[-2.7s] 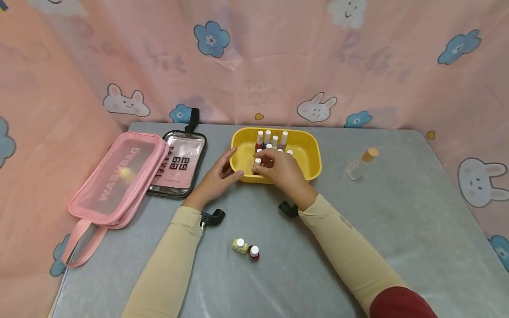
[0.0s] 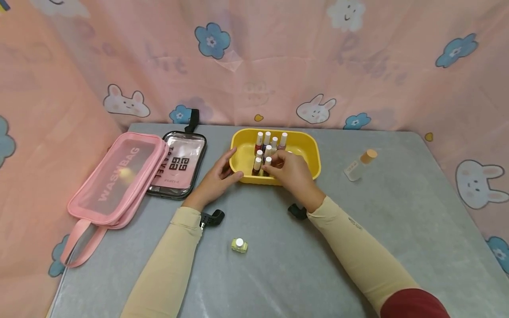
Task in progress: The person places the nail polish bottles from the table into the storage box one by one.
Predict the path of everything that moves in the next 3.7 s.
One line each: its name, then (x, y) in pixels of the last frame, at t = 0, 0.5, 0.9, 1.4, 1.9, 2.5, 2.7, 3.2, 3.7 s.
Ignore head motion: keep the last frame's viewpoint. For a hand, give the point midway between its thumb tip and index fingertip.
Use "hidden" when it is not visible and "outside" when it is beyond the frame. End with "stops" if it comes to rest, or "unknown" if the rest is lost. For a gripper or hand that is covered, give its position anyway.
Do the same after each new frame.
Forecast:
yellow-green nail polish bottle with white cap: (239, 246) (239, 246) (239, 246) (239, 244) (256, 211) (279, 168) stops
right hand: (272, 167) (270, 170) (247, 229) (243, 245) (262, 208) (284, 166) (284, 168) (284, 168) (306, 149)

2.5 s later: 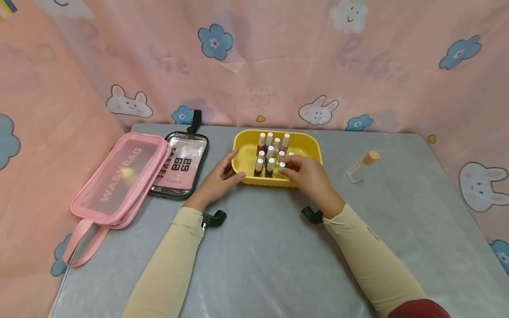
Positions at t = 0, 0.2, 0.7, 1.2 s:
right hand: (286, 167) (286, 169) (286, 169) (308, 150)

